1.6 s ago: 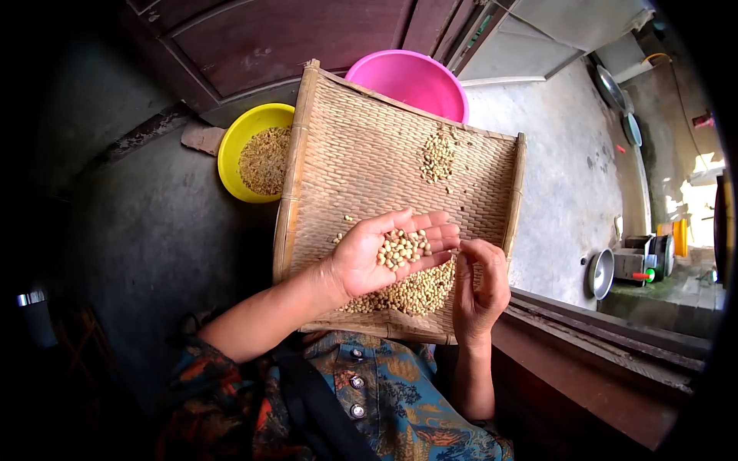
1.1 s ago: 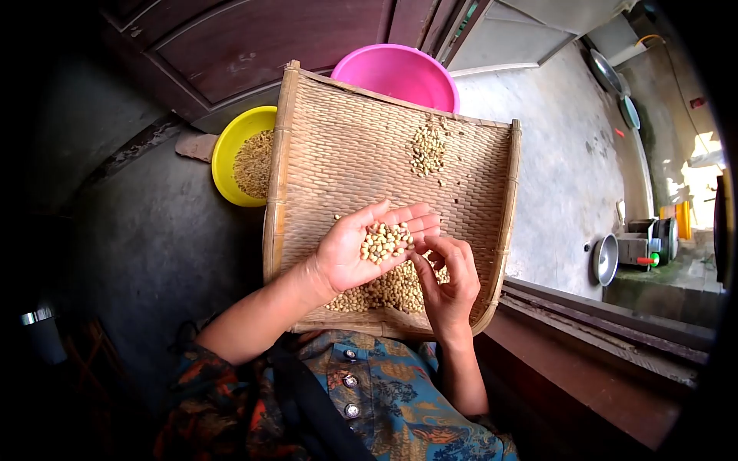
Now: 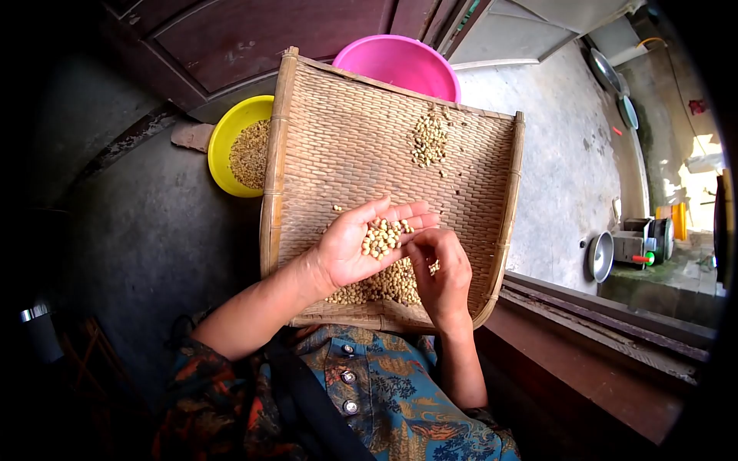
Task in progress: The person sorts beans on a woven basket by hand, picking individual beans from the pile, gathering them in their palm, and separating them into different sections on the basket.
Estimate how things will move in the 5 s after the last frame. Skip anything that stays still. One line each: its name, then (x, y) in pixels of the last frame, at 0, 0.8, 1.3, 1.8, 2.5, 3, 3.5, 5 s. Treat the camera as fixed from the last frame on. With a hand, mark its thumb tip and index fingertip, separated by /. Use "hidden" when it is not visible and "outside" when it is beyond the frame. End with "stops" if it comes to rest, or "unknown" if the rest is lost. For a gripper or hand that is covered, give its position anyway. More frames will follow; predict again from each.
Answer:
handful of pale yellow beans: (384, 237) (371, 219) (374, 220) (360, 207) (362, 217) (363, 217) (361, 211) (362, 211)
left hand: (387, 195)/(426, 207) (368, 179)/(409, 185) (372, 181)/(415, 187) (353, 169)/(394, 169) (362, 173)/(406, 175) (362, 175)/(405, 179) (357, 174)/(399, 174) (357, 174)/(398, 171)
right hand: (410, 247)/(419, 238) (477, 218)/(468, 220) (391, 240)/(398, 225) (423, 172)/(430, 151) (378, 224)/(385, 202) (382, 221)/(382, 213) (430, 202)/(425, 210) (431, 134)/(430, 110)

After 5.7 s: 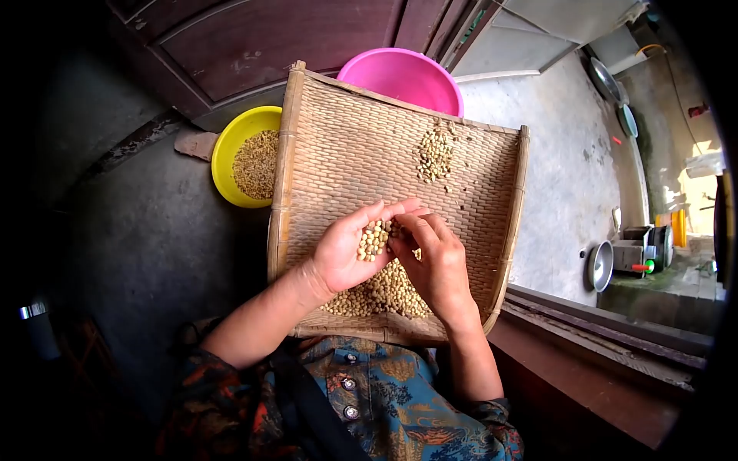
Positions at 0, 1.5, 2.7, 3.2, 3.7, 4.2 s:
left hand: (379, 202)/(417, 203) (371, 199)/(409, 201) (375, 197)/(416, 203) (382, 202)/(423, 208) (384, 208)/(422, 215) (387, 207)/(426, 217)
right hand: (399, 241)/(400, 216) (458, 213)/(391, 206) (415, 237)/(428, 213) (412, 250)/(428, 230) (409, 252)/(414, 239) (422, 247)/(424, 236)

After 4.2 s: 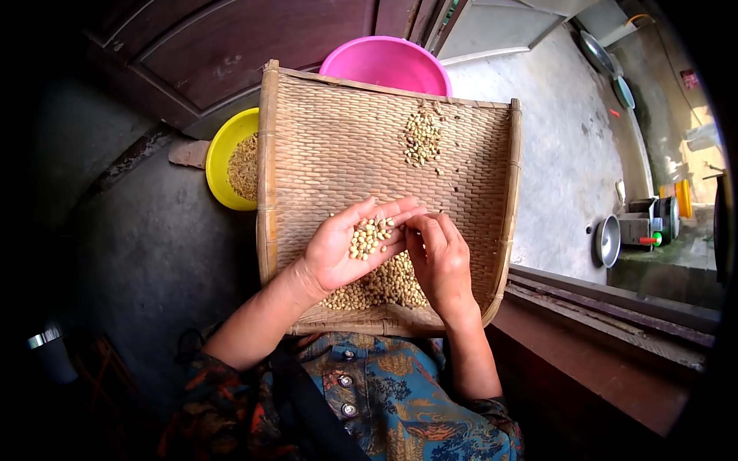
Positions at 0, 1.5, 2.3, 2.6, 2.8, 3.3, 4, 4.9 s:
handful of pale yellow beans: (370, 236) (371, 237) (368, 235) (368, 237) (368, 241) (364, 238) (355, 231) (362, 242)
left hand: (372, 195)/(414, 202) (372, 196)/(414, 202) (370, 194)/(412, 198) (372, 196)/(415, 200) (374, 201)/(416, 207) (371, 201)/(411, 207) (359, 194)/(397, 195) (366, 200)/(408, 207)
right hand: (412, 234)/(413, 223) (415, 231)/(408, 229) (413, 240)/(406, 232) (393, 247)/(394, 229) (392, 248)/(392, 228) (390, 242)/(390, 232) (489, 81)/(446, 74) (397, 246)/(396, 222)

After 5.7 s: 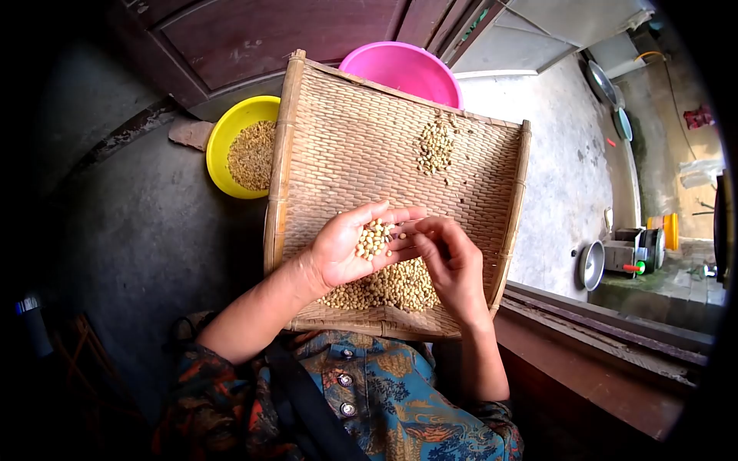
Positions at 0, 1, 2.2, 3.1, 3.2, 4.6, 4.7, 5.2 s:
handful of pale yellow beans: (374, 239) (369, 230) (367, 228) (368, 229) (361, 228) hidden hidden hidden
left hand: (383, 201)/(421, 214) (373, 192)/(411, 199) (373, 193)/(408, 189) (372, 198)/(405, 199) (369, 192)/(401, 191) (407, 258)/(406, 253) (403, 261)/(399, 253) (395, 199)/(390, 198)
right hand: (418, 239)/(419, 228) (403, 248)/(401, 238) (368, 239)/(383, 221) (413, 215)/(396, 231) (419, 207)/(384, 211) (441, 218)/(396, 202) (439, 220)/(395, 207) (462, 196)/(433, 189)

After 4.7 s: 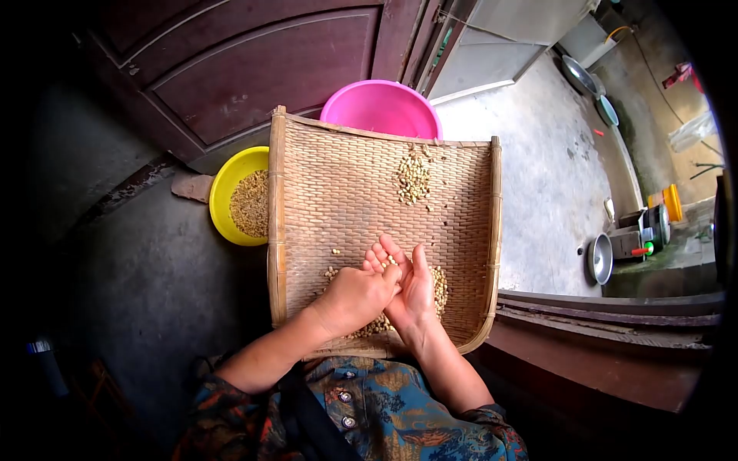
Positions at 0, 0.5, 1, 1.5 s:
left hand: (392, 287)/(387, 280) (375, 232)/(371, 232) (227, 186)/(236, 186) (298, 189)/(330, 180)
right hand: (422, 245)/(379, 239) (439, 220)/(410, 218) (344, 218)/(349, 192) (369, 235)/(370, 215)

